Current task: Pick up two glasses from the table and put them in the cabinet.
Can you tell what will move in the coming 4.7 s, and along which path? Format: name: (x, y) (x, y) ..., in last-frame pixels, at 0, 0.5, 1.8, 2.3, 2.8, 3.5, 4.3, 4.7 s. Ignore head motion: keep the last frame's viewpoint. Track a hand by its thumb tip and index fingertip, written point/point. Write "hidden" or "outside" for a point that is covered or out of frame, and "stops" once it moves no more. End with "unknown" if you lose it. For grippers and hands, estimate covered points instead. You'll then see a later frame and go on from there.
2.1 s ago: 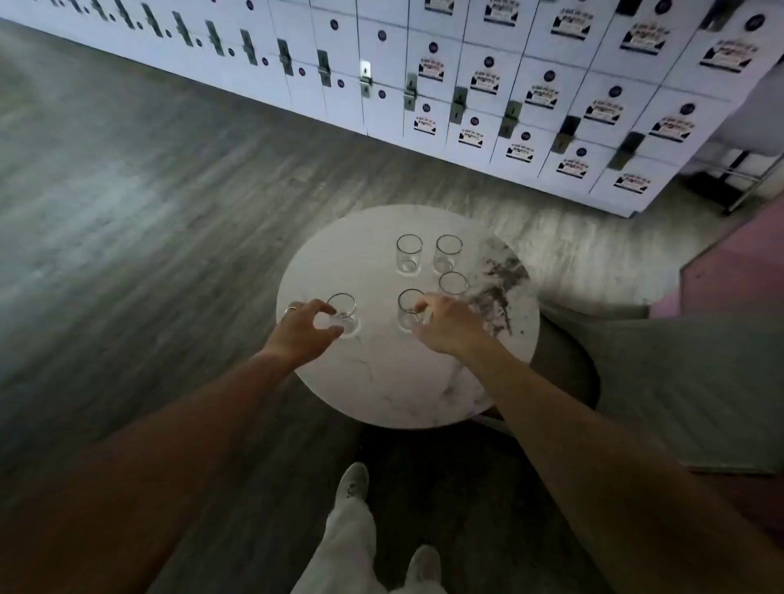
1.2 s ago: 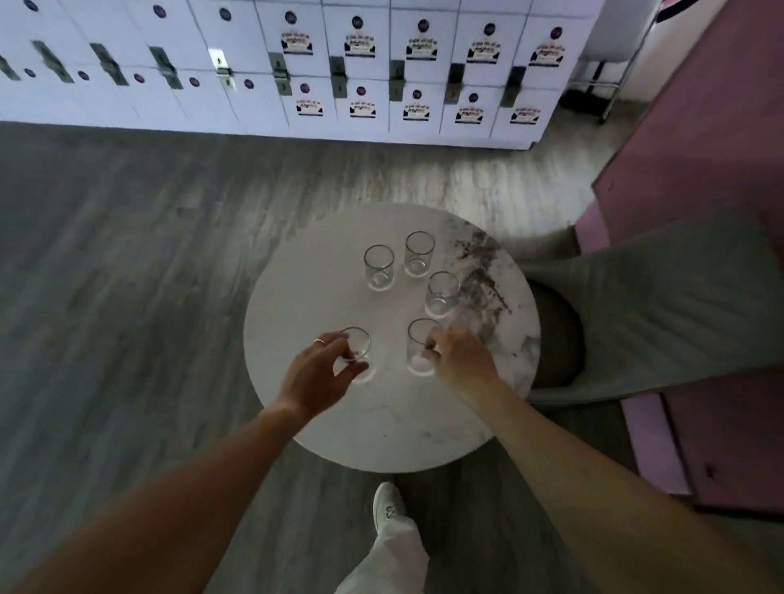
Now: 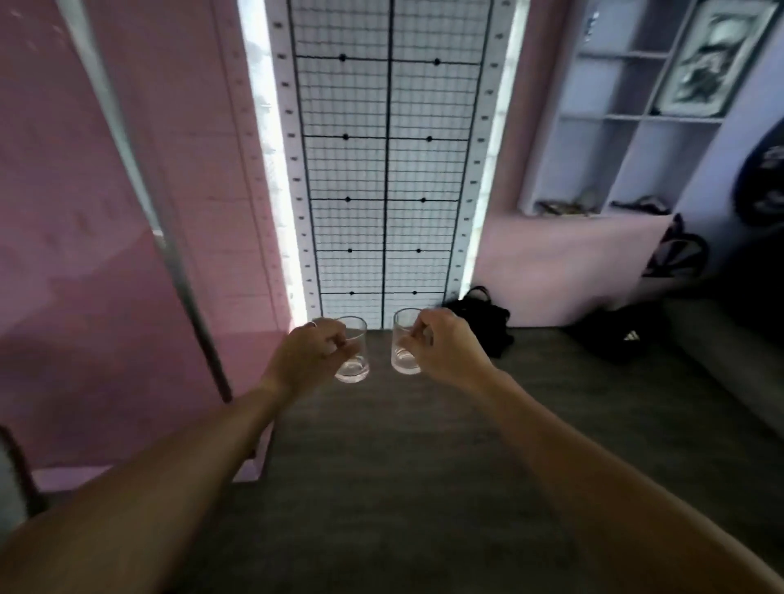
clear drinking glass: (350, 349) (447, 241) (605, 168) (622, 143) (618, 126) (590, 96) (574, 99) (567, 101)
clear drinking glass: (408, 340) (502, 247) (649, 169) (658, 142) (650, 128) (627, 99) (598, 94) (594, 96)
left hand: (366, 339)/(346, 344) (457, 238)/(443, 243) (615, 163)/(602, 169) (630, 138)/(617, 145) (627, 120)/(612, 128) (601, 91)/(592, 94) (581, 94)/(576, 97) (578, 95)/(568, 91)
right hand: (405, 334)/(421, 336) (500, 248)/(511, 250) (643, 168)/(652, 169) (653, 143)/(660, 143) (645, 127)/(650, 128) (621, 99)/(624, 100) (592, 94)/(597, 94) (588, 96)/(592, 96)

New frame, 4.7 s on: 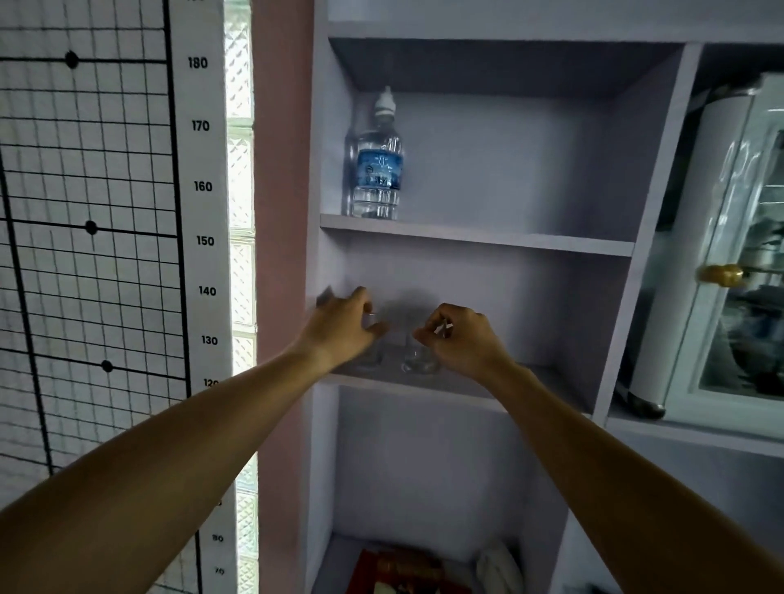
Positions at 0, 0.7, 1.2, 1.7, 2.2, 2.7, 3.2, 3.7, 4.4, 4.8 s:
clear drinking glass: (366, 336) (364, 323) (360, 320) (359, 320) (359, 320) (359, 320) hidden hidden hidden hidden
clear drinking glass: (420, 339) (417, 338) (408, 335) (368, 333) (353, 329) (347, 335) hidden hidden hidden hidden
left hand: (389, 326)/(366, 311) (380, 353)/(375, 337) (373, 356)/(369, 345) (357, 363)/(351, 362) (350, 361)/(345, 355) (153, 448)/(143, 451) unknown
right hand: (416, 333)/(428, 335) (409, 326)/(429, 316) (401, 326)/(421, 306) (373, 333)/(383, 314) (380, 342)/(366, 323) (232, 435)/(229, 427) unknown

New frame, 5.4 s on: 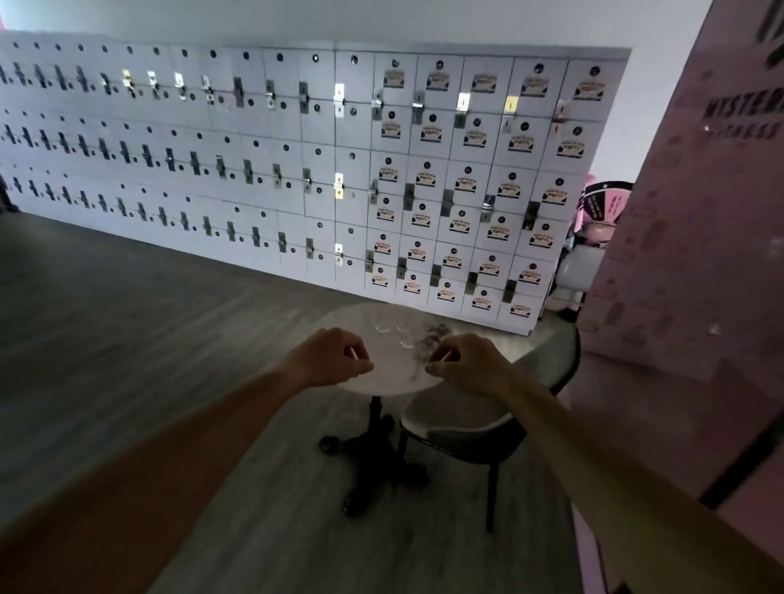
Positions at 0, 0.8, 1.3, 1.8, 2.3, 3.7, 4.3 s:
clear drinking glass: (382, 322) (382, 322) (382, 322) (383, 320) (382, 322) (613, 342) outside
clear drinking glass: (407, 337) (407, 337) (407, 337) (408, 336) (409, 341) (659, 384) outside
left hand: (370, 368)/(364, 369) (383, 271)/(379, 273) (387, 285)/(384, 287) (380, 320)/(383, 317) (384, 320)/(380, 320) (619, 341)/(621, 335) outside
right hand: (427, 368)/(430, 367) (422, 276)/(423, 276) (418, 289)/(417, 291) (404, 322)/(407, 325) (403, 328)/(410, 332) (643, 364)/(650, 371) outside

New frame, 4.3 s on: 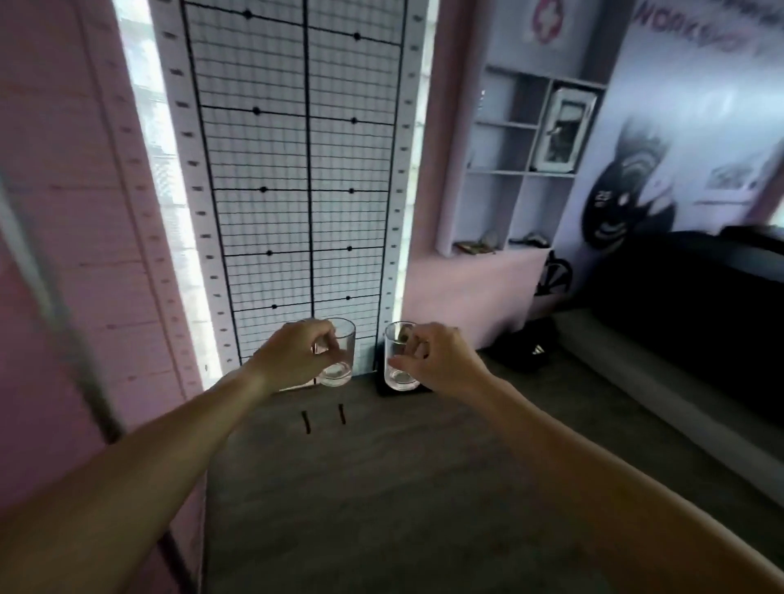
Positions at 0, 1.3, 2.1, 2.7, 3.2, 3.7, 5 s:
clear drinking glass: (336, 352) (536, 248) (529, 206) (542, 190) (519, 180) (494, 156) (491, 155)
clear drinking glass: (402, 355) (573, 260) (554, 214) (561, 197) (534, 187) (511, 157) (494, 158)
left hand: (353, 356)/(340, 350) (543, 250)/(533, 245) (535, 208)/(528, 206) (546, 191)/(537, 191) (523, 179)/(515, 181) (495, 158)/(492, 157) (491, 157)/(480, 150)
right hand: (394, 360)/(418, 359) (565, 261)/(583, 262) (549, 214)/(560, 215) (555, 197)/(565, 197) (529, 187)/(536, 186) (506, 159)/(512, 158) (491, 158)/(495, 158)

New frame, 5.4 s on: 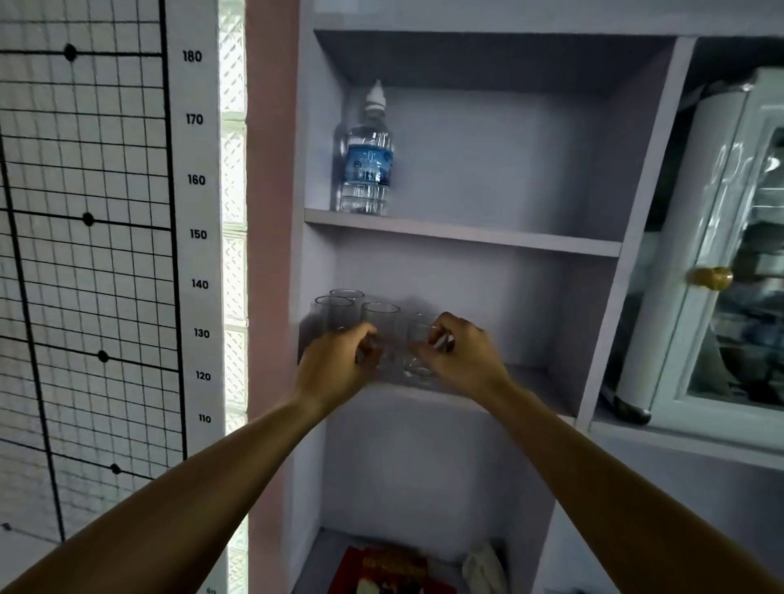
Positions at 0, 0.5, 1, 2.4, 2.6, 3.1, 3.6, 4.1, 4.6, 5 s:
clear drinking glass: (380, 333) (381, 328) (376, 322) (370, 319) (370, 319) hidden hidden hidden hidden hidden
clear drinking glass: (423, 347) (419, 344) (416, 343) (367, 335) (356, 333) hidden hidden hidden hidden hidden
left hand: (381, 344)/(375, 340) (394, 346)/(388, 339) (391, 335)/(383, 338) (329, 378)/(309, 389) (256, 414)/(249, 417) outside unknown
right hand: (412, 345)/(432, 345) (409, 340)/(428, 341) (405, 338)/(423, 335) (363, 342)/(386, 322) (316, 371)/(326, 359) outside unknown

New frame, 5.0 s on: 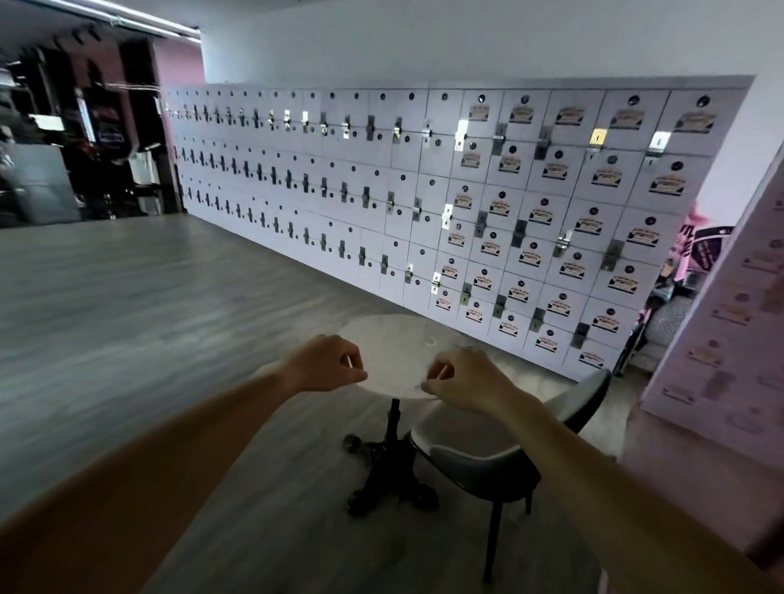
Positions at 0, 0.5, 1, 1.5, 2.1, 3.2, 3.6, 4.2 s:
clear drinking glass: (431, 336) (431, 336) (431, 336) (431, 336) (430, 334) (504, 306) (608, 342) outside
left hand: (364, 370)/(359, 373) (399, 302)/(396, 304) (415, 283)/(414, 283) (419, 304)/(421, 300) (421, 337)/(421, 333) (493, 309)/(501, 301) (583, 353)/(595, 344) outside
right hand: (420, 381)/(427, 377) (433, 308)/(439, 308) (446, 284)/(450, 282) (443, 297)/(444, 296) (432, 328)/(434, 324) (496, 293)/(499, 293) (591, 332)/(601, 335) outside

